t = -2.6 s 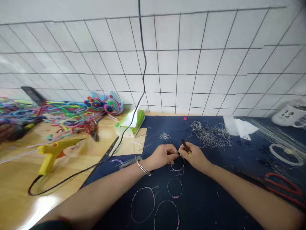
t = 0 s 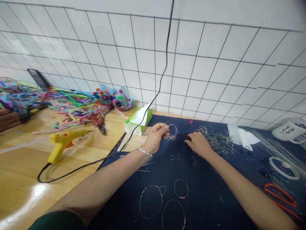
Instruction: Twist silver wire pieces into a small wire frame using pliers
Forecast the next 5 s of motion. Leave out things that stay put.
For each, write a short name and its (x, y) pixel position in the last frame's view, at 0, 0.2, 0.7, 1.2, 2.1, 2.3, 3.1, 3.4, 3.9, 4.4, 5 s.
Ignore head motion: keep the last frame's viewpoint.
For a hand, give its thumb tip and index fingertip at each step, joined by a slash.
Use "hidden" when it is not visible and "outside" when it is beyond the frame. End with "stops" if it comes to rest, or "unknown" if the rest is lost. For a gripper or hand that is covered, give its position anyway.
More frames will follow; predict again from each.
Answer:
yellow-handled pliers: (188, 138) (186, 138) (196, 134) stops
right hand: (187, 141)/(189, 139) (184, 141)/(187, 136) (178, 138)/(177, 138) (181, 135)/(179, 136) (182, 134)/(180, 135) (181, 135)/(179, 137) (179, 140)/(178, 139) (180, 139)/(179, 140) (180, 137)/(179, 138) (182, 139)/(178, 140) (173, 141)/(173, 140)

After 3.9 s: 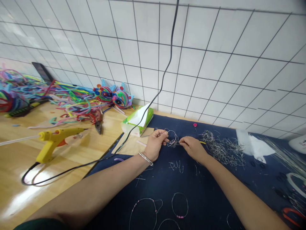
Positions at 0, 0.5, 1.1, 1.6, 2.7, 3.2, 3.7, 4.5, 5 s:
right hand: (182, 143)/(181, 144) (184, 146)/(180, 148) (174, 147)/(174, 145) (185, 140)/(183, 143) (178, 143)/(178, 146) (181, 141)/(182, 145) (182, 141)/(183, 145) (182, 146)/(183, 150) (184, 158)/(183, 162)

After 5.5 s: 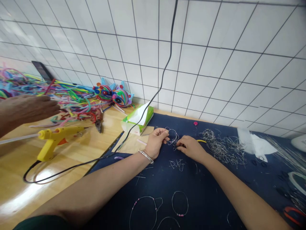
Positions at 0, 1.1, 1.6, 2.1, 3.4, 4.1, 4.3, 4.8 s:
right hand: (179, 148)/(178, 147) (178, 148)/(179, 149) (184, 142)/(183, 144) (186, 139)/(183, 140) (188, 145)/(184, 147) (183, 144)/(181, 144) (183, 142)/(182, 143) (184, 141)/(182, 143)

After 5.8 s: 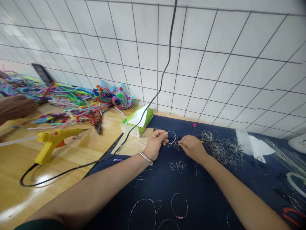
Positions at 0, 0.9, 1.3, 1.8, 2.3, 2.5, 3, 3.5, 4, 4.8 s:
right hand: (181, 145)/(179, 144) (184, 140)/(181, 140) (184, 141)/(181, 140) (184, 141)/(180, 141) (182, 143)/(179, 138) (178, 150)/(177, 144) (182, 148)/(180, 148) (184, 166)/(184, 167) (181, 168)/(179, 166) (186, 176)/(183, 177)

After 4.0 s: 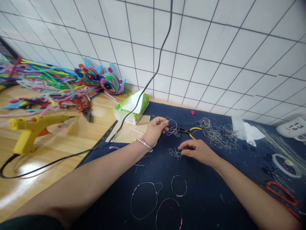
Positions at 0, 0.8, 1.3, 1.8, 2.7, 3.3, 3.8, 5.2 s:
right hand: (183, 153)/(180, 151) (188, 160)/(184, 161) (182, 153)/(181, 154) (188, 155)/(185, 157) (191, 162)/(184, 165) (187, 163)/(176, 163) (186, 158)/(176, 156) (180, 152)/(179, 150)

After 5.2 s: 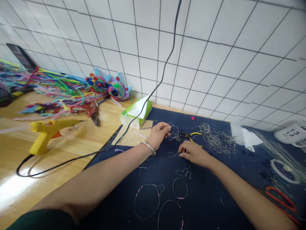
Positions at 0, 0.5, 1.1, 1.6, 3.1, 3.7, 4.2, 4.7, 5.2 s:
small silver wire ring with pink beads: (174, 132) (172, 131) (172, 131) (172, 132) (174, 133) (175, 135) (176, 138) (179, 143) (180, 140)
left hand: (171, 127)/(170, 128) (169, 126)/(169, 127) (169, 126)/(168, 127) (169, 126)/(168, 127) (172, 128)/(171, 129) (173, 130)/(171, 131) (173, 133)/(171, 133) (177, 137)/(175, 137) (178, 134)/(177, 136)
right hand: (181, 155)/(180, 154) (181, 142)/(179, 142) (179, 146)/(179, 145) (182, 155)/(181, 157) (183, 166)/(180, 164) (190, 159)/(188, 156) (196, 159)/(195, 160) (208, 157)/(208, 157) (182, 159)/(184, 156)

